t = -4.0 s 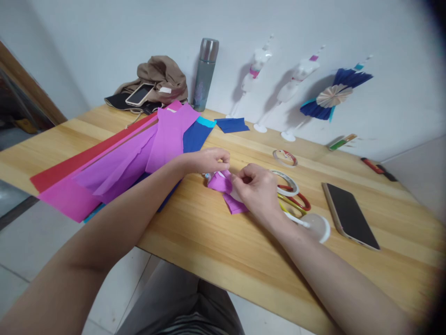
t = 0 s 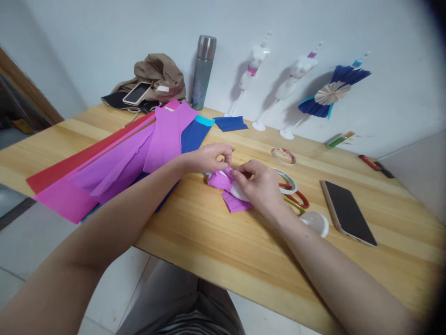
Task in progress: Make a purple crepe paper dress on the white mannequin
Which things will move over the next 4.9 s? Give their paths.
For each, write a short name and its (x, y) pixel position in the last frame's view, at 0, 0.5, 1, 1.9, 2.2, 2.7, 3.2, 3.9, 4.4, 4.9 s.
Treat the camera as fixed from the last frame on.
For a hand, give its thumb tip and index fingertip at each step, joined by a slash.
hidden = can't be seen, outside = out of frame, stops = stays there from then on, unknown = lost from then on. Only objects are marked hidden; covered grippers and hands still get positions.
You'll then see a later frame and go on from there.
left hand: (225, 166)/(226, 168) (227, 164)/(228, 168) (225, 165)/(227, 168) (229, 170)/(235, 162) (231, 174)/(237, 162) (227, 176)/(224, 169) (216, 176)/(211, 174) (213, 169)/(209, 171) (216, 169)/(211, 170) (217, 169)/(211, 170)

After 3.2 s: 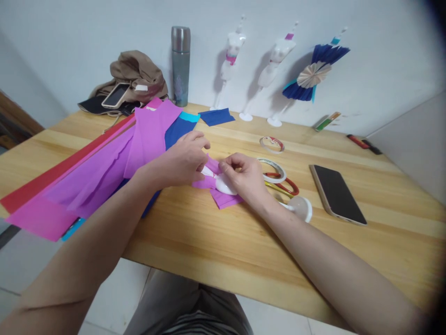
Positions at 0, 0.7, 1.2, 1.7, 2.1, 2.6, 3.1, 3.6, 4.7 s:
left hand: (202, 174)/(195, 173) (198, 167)/(195, 170) (201, 167)/(197, 169) (203, 167)/(197, 169) (205, 168)/(197, 168) (206, 170)/(197, 169) (205, 158)/(190, 165) (195, 177)/(192, 178) (198, 175)/(195, 175)
right hand: (222, 164)/(222, 172) (221, 166)/(219, 172) (214, 172)/(216, 179) stops

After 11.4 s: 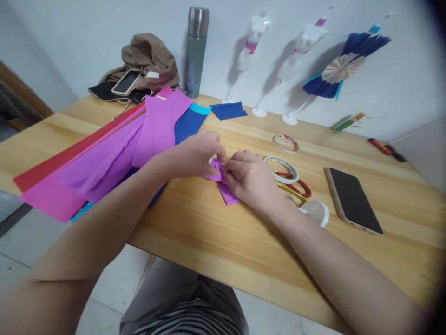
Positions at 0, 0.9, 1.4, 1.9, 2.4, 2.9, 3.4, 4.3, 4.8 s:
left hand: (215, 169)/(217, 166) (218, 174)/(217, 169) (218, 172)/(216, 170) (220, 171)/(218, 170) (223, 168)/(220, 171) (223, 172)/(221, 174) (221, 171)/(219, 174) (219, 168)/(220, 171) (215, 143)/(217, 146)
right hand: (224, 171)/(221, 176) (226, 169)/(226, 170) (224, 166)/(228, 169) (233, 171)/(232, 172) (241, 174)/(227, 176) (236, 174)/(227, 180) (231, 174)/(227, 179) (229, 173)/(228, 177) (229, 173)/(228, 174)

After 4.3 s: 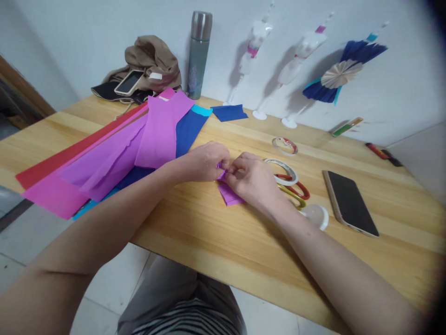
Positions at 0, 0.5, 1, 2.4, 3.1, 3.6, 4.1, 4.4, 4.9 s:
white miniature mannequin: (234, 182) (235, 181) (236, 182) (237, 174) (238, 169) (239, 168) (242, 163) stops
purple crepe paper bodice piece: (221, 171) (217, 169) (221, 169) (222, 164) (224, 159) (225, 156) (230, 151) (232, 150) (234, 150)
left hand: (220, 168)/(221, 171) (216, 144)/(218, 146) (223, 169)/(223, 170) (207, 159)/(207, 162) (212, 153)/(212, 156) (216, 152)/(217, 152) (216, 147)/(215, 147) (216, 146)/(215, 151) (220, 144)/(218, 149)
right hand: (229, 173)/(229, 178) (229, 174)/(228, 174) (227, 174)/(228, 173) (228, 178)/(231, 170) (230, 173)/(233, 161) (232, 171)/(234, 162) (237, 167)/(239, 155) stops

